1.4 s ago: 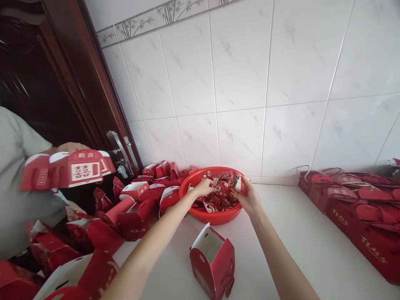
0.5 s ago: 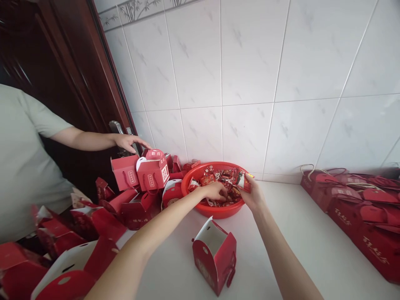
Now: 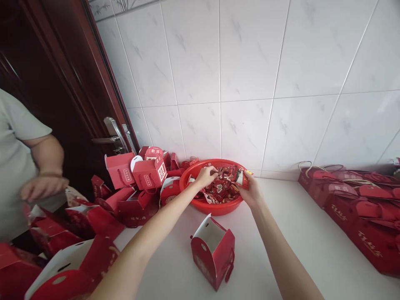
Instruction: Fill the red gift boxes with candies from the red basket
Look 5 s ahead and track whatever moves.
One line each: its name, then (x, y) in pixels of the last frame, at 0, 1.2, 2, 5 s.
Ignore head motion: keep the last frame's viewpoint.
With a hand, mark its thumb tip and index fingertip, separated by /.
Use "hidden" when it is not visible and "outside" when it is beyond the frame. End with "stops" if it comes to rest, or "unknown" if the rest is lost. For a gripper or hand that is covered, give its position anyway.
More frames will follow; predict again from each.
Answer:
left hand: (216, 174)/(218, 173) (225, 181)/(225, 174) (225, 180)/(230, 170) (222, 168)/(219, 169)

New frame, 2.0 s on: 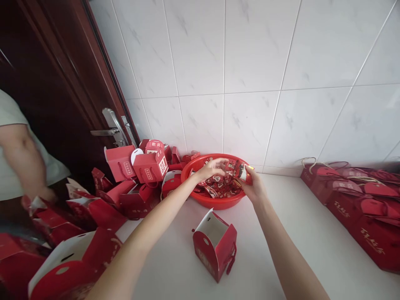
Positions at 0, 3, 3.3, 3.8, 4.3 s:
bunch of red, white and yellow candy packets: (243, 173) (244, 171) (243, 173) (244, 170) (236, 185)
small red wrapped candy: hidden hidden hidden (220, 174) (211, 209)
left hand: (226, 175)/(231, 165) (223, 163)/(221, 164) (228, 164)/(224, 163) (218, 173)/(215, 168) (211, 216)/(219, 207)
right hand: (243, 165)/(243, 164) (246, 165)/(247, 165) (243, 165)/(243, 164) (246, 164)/(242, 161) (237, 182)/(238, 168)

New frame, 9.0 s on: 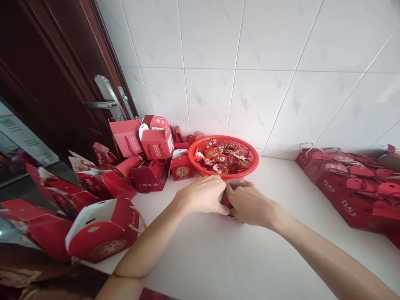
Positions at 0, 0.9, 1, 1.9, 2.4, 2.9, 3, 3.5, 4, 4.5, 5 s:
small red gift box with red cord handles: (229, 200) (233, 207) (233, 207) (236, 208) (237, 206) (235, 207) (235, 207) (236, 206) (237, 208) (240, 213) (250, 212)
left hand: (226, 213)/(222, 200) (223, 214)/(219, 206) (223, 215)/(219, 206) (228, 205)/(217, 202) (237, 203)/(230, 198) (246, 208)/(244, 188) (245, 204)/(244, 186) (236, 200)/(234, 195) (235, 203)/(233, 195) (241, 207)/(239, 193) (280, 183)/(275, 162)
right hand: (234, 206)/(232, 208) (242, 215)/(239, 218) (246, 217)/(240, 218) (246, 202)/(240, 194) (248, 200)/(244, 201) (249, 206)/(239, 207) (248, 208)/(239, 210) (248, 196)/(246, 187) (265, 187)/(267, 196) (243, 202)/(244, 202) (253, 180)/(256, 185)

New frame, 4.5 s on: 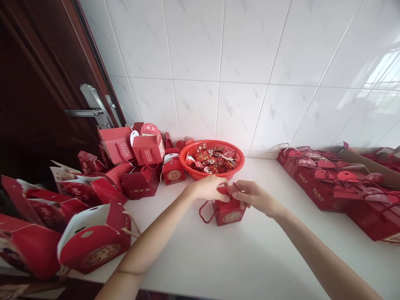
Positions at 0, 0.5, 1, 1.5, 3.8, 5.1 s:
small red gift box with red cord handles: (229, 207) (236, 201) (259, 193) (274, 200) hidden hidden
red gift box with tan rope handles: (95, 238) (95, 238) (95, 238) (95, 238) (95, 238) (218, 200)
left hand: (230, 201)/(228, 190) (256, 173)/(254, 158) (263, 191)/(252, 170) (266, 205)/(256, 183) (123, 202)/(130, 198) (206, 200)/(213, 188)
right hand: (231, 195)/(232, 196) (237, 175)/(241, 179) (257, 172)/(255, 165) (281, 182)/(284, 173) (275, 197)/(273, 193) (232, 183)/(223, 179)

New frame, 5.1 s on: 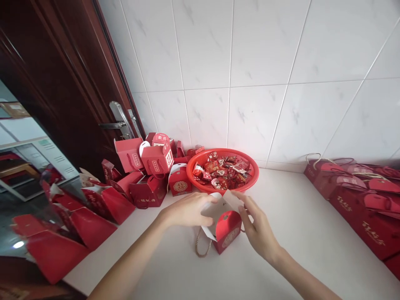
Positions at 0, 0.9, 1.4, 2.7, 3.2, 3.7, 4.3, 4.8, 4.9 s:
bunch of red patterned candy packets: hidden hidden (238, 165) (239, 161) (241, 160) stops
left hand: (209, 221)/(219, 206) (219, 204)/(221, 201) unknown
right hand: (240, 205)/(229, 198) (235, 206)/(231, 201) (239, 158)/(238, 160) (236, 155)/(242, 161) (238, 155)/(243, 157) stops

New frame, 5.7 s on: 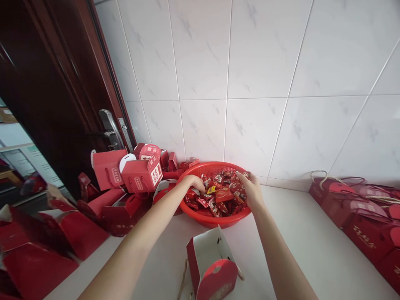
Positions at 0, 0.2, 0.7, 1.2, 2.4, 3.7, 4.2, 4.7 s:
left hand: (203, 194)/(205, 190) (204, 200)/(205, 198) (213, 184)/(213, 182) (213, 175)/(217, 173) (219, 193)/(218, 187) (225, 173)/(224, 166) (235, 185)/(239, 182) unknown

